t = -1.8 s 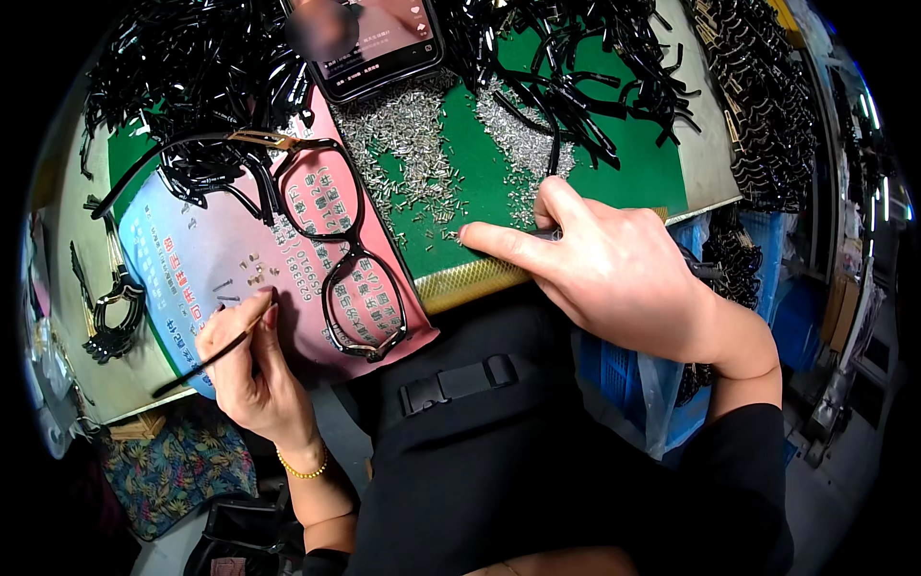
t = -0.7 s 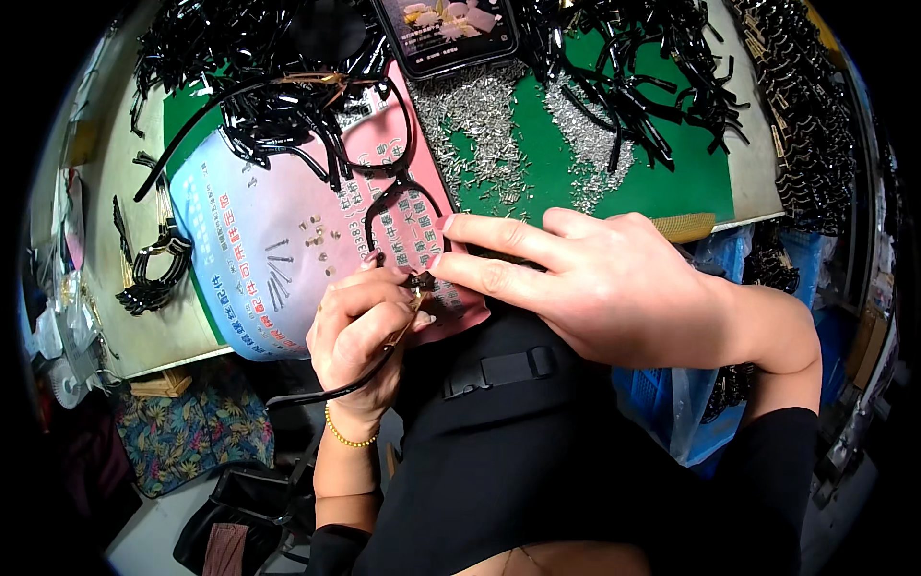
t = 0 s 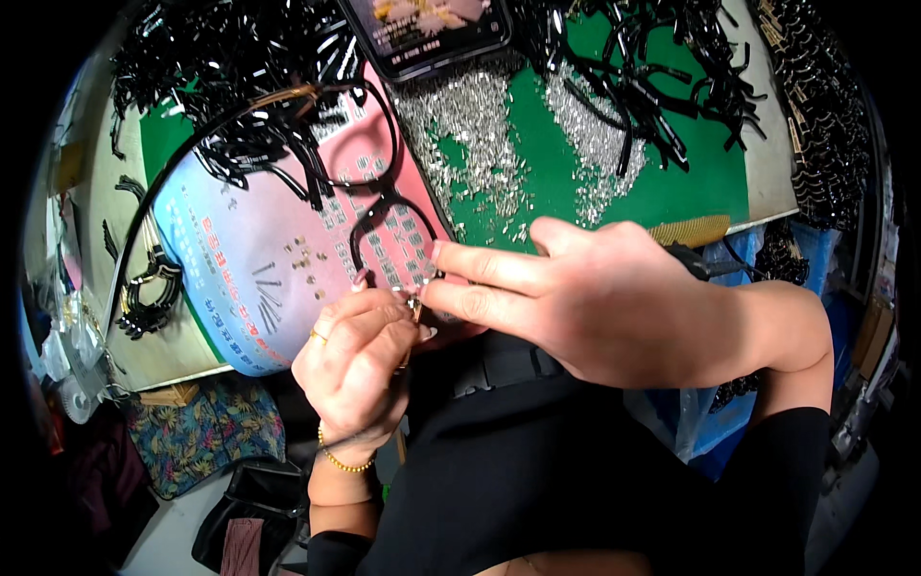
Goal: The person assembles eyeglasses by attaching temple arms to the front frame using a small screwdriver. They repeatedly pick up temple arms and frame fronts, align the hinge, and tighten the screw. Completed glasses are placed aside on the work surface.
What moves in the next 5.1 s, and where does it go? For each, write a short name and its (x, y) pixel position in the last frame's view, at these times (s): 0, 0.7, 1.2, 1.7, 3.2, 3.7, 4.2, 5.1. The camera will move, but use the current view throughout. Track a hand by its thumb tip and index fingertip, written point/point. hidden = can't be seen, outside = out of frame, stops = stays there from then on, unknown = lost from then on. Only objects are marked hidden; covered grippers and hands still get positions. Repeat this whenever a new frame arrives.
electric screwdriver: (633, 259) (630, 266) (633, 252) (567, 278) (760, 146) (786, 108) (784, 71) (742, 63)
black eyeglass frame with one temple: (383, 194) (382, 191) (377, 194) (401, 215) hidden hidden hidden hidden
black and gold temple arm: (389, 403) (380, 411) (367, 401) (322, 395) hidden hidden hidden hidden
left hand: (415, 328)/(406, 321) (423, 320)/(402, 332) (406, 317)/(400, 327) (430, 345)/(407, 355) unknown
right hand: (545, 303)/(445, 288) (535, 306)/(449, 288) (506, 299)/(451, 278) (528, 296)/(503, 247) (750, 34)/(732, 64) (764, 8)/(755, 17) unknown

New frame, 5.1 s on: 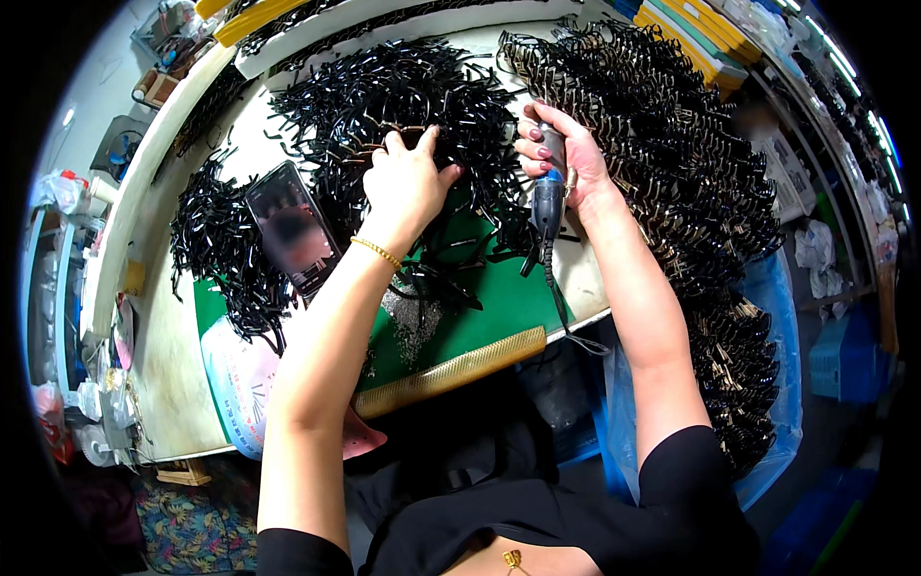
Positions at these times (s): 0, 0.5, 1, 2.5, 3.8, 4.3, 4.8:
electric screwdriver: (548, 184) (550, 185) (549, 182) (514, 265) (448, 270) (489, 228) (427, 369)
bunch of gold temple pieces: (396, 140) (422, 134) (454, 203) (456, 219) (436, 217) stops
black temple tip: hidden hidden hidden hidden hidden (467, 214) (385, 373)
left hand: (452, 170)/(431, 125) (472, 173)/(455, 132) (452, 195)/(443, 177) (464, 208)/(446, 198) (261, 367)/(260, 361) (269, 370)/(280, 358) (357, 390)/(375, 366)
right hand: (538, 102)/(528, 111) (536, 109)/(525, 118) (534, 108)/(525, 117) (495, 274)/(515, 267) (424, 278)/(441, 262) (454, 240)/(468, 231) (387, 382)/(404, 372)

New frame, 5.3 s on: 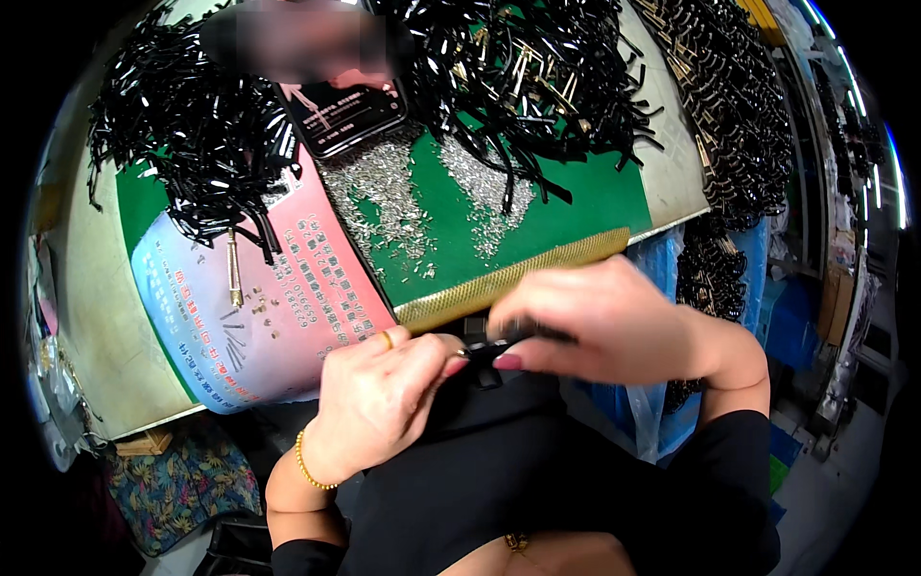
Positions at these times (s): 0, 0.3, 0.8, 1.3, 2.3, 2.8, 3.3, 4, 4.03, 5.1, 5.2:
electric screwdriver: (554, 331) (594, 261) (581, 258) (540, 322) (280, 236) (566, 275) (561, 295) hidden hidden (547, 357) (529, 320)
gold metal temple piece: (460, 353) (391, 295) (394, 285) (408, 280) hidden hidden hidden hidden hidden (408, 363) (414, 360)
black temple tip: (489, 350) (400, 218) (418, 211) (438, 207) (252, 396) (484, 421) (490, 431) (321, 369) (321, 371) (446, 402) (459, 399)
gold metal temple piece: (235, 271) (235, 271) (235, 271) (235, 271) (396, 304) (480, 319) (481, 323) (374, 297) (374, 298) (405, 306) (412, 298)
black temple tip: hidden hidden hidden hidden (227, 267) (543, 270) (548, 277) (333, 225) (333, 225) (440, 231) (454, 227)
left hand: (438, 358)/(435, 352) (390, 304)/(407, 296) (396, 296)/(411, 281) (411, 298)/(409, 269) (240, 339)/(237, 316) (459, 336)/(470, 311) (469, 334)/(480, 317) (384, 311)/(386, 283) (386, 313)/(387, 286) (391, 318)/(397, 271) (388, 317)/(396, 269)
right hand: (513, 355)/(510, 308) (546, 269)/(506, 239) (545, 271)/(495, 242) (486, 307)/(449, 272) (304, 275)/(288, 234) (503, 297)/(500, 273) (504, 311)/(492, 301) (555, 282)/(506, 257) (556, 282)/(505, 257) (477, 329)/(451, 280) (482, 335)/(459, 265)

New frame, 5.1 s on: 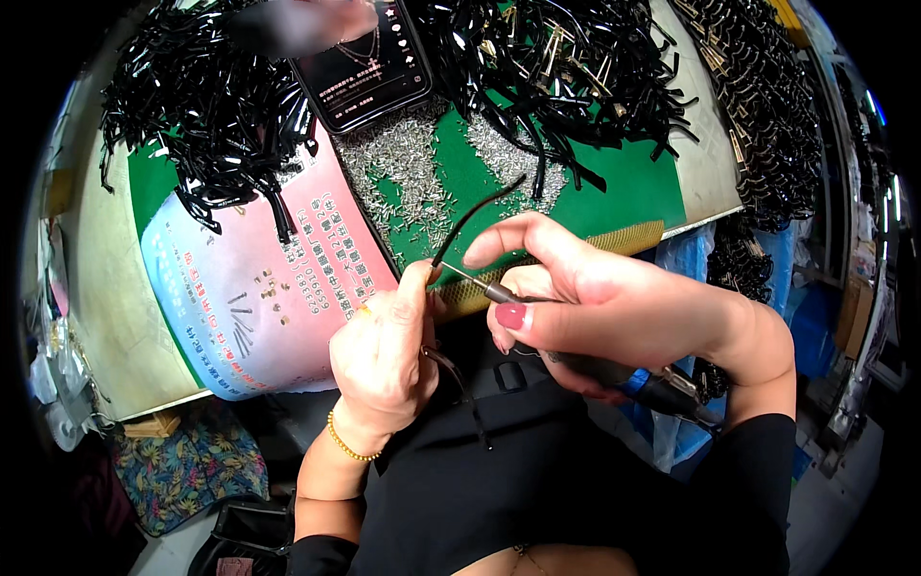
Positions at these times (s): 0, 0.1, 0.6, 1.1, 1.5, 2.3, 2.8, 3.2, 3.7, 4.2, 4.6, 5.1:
electric screwdriver: (583, 357) (566, 315) outside (681, 76) (528, 337) (604, 255) (598, 247) (576, 268) (515, 276) (505, 273) stops
gold metal temple piece: (429, 354) (437, 351) hidden hidden hidden hidden hidden (242, 275) (287, 298) hidden hidden hidden
black temple tip: (468, 399) (482, 396) (471, 316) (354, 366) (262, 404) (352, 411) (186, 375) (206, 250) (296, 238) (359, 242) (391, 248) (367, 211)
gold metal temple piece: (430, 292) (438, 283) (385, 287) (331, 290) (289, 293) (232, 267) (199, 251) (262, 221) (315, 246) (338, 244) (341, 241) (344, 237)
black temple tip: (472, 213) (488, 210) (493, 221) (359, 232) (252, 249) (426, 276) (120, 248) (179, 210) (225, 238) (254, 241) (279, 295) (273, 187)
black eyeglass frame front: hidden hidden hidden (635, 39) (347, 301) (378, 300) (378, 300) (355, 321) (381, 363) stops
left hand: (414, 304)/(424, 253) (410, 303)/(423, 251) (416, 247)/(426, 227) (363, 305)/(376, 287) (299, 298)/(318, 271) (373, 285)/(398, 246) (210, 257)/(224, 222) (266, 229)/(281, 213) (320, 256)/(326, 239) (331, 258)/(334, 234) (339, 286)/(347, 257) (346, 260)/(345, 251)
right hand: (510, 321)/(482, 267) (514, 328)/(493, 249) outside (610, 37)/(608, 55) (500, 334)/(480, 300) (566, 260)/(498, 219) (559, 259)/(478, 214) (526, 288)/(449, 254) (499, 296)/(405, 282) (490, 293)/(396, 282) (483, 291)/(401, 283) (471, 295)/(392, 272)

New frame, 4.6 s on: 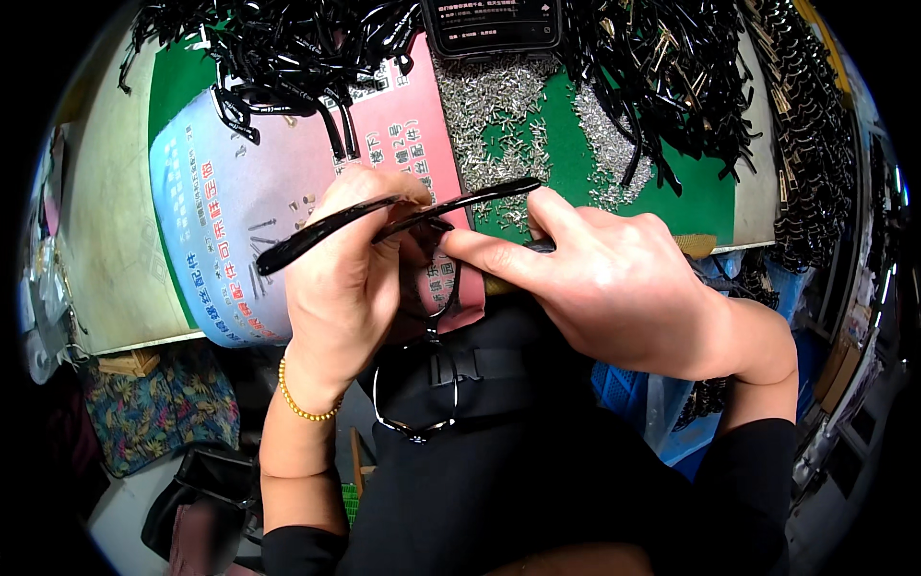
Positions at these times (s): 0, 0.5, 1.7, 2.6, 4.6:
electric screwdriver: (583, 252) (586, 248) (554, 248) (655, 267) (636, 275)
gold metal temple piece: hidden hidden (373, 218) (248, 274) (405, 314)
black temple tip: (463, 200) (442, 155) (446, 165) (162, 186) hidden
gold metal temple piece: (404, 182) (407, 179) (407, 191) (340, 61) (325, 57)
black temple tip: (319, 230) (339, 103) (325, 150) (208, 45) (161, 99)
black eyeglass frame front: (429, 331) (429, 330) (434, 327) (418, 192) (402, 179)
left hand: (390, 232)/(413, 200) (404, 205)/(407, 194) (409, 210)/(405, 210) (167, 266)/(222, 196) (403, 311)/(409, 303)
right hand: (548, 266)/(466, 241) (537, 268)/(461, 227) (525, 254)/(452, 222) (614, 267)/(563, 227) (554, 312)/(459, 288)

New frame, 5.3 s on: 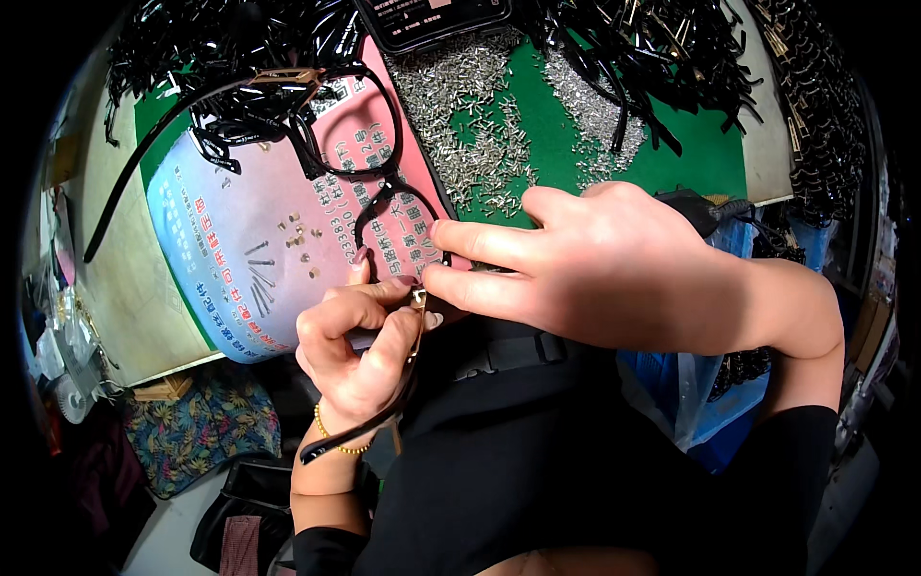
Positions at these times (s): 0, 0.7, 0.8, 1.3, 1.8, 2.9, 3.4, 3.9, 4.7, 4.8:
electric screwdriver: (640, 230) (649, 247) (660, 261) (701, 168) (744, 182) (740, 206) (695, 271) (685, 279) hidden hidden
gold metal temple piece: (417, 317) (396, 325) hidden hidden hidden hidden hidden hidden hidden hidden
black temple tip: (367, 423) (313, 399) hidden hidden hidden hidden hidden hidden hidden hidden
black eyeglass frame front: (389, 179) (378, 186) (346, 326) (156, 309) stops
gold metal temple piece: hidden hidden hidden hidden hidden (311, 76) (481, 268) (540, 269) (476, 251) (497, 248)
gold metal temple piece: hidden hidden hidden hidden hidden (358, 60) (283, 189) stops
black temple tip: hidden hidden hidden hidden (710, 135) (719, 130) (672, 179) (580, 264) (489, 155) (515, 149)
left hand: (399, 303)/(401, 308) (394, 312)/(385, 311) (316, 387)/(306, 363) (317, 40)/(313, 9) outside (333, 84)/(310, 75) (476, 257)/(499, 245) (525, 293)/(557, 251) (479, 265)/(470, 216) (504, 262)/(498, 215)
right hand: (527, 275)/(457, 274) (513, 291)/(485, 254) (561, 274)/(560, 239) (675, 152)/(693, 143) (719, 159)/(705, 149) (716, 144)/(701, 138) (631, 278)/(640, 260) (625, 285)/(646, 272) (651, 236)/(619, 196) (648, 237)/(609, 197)

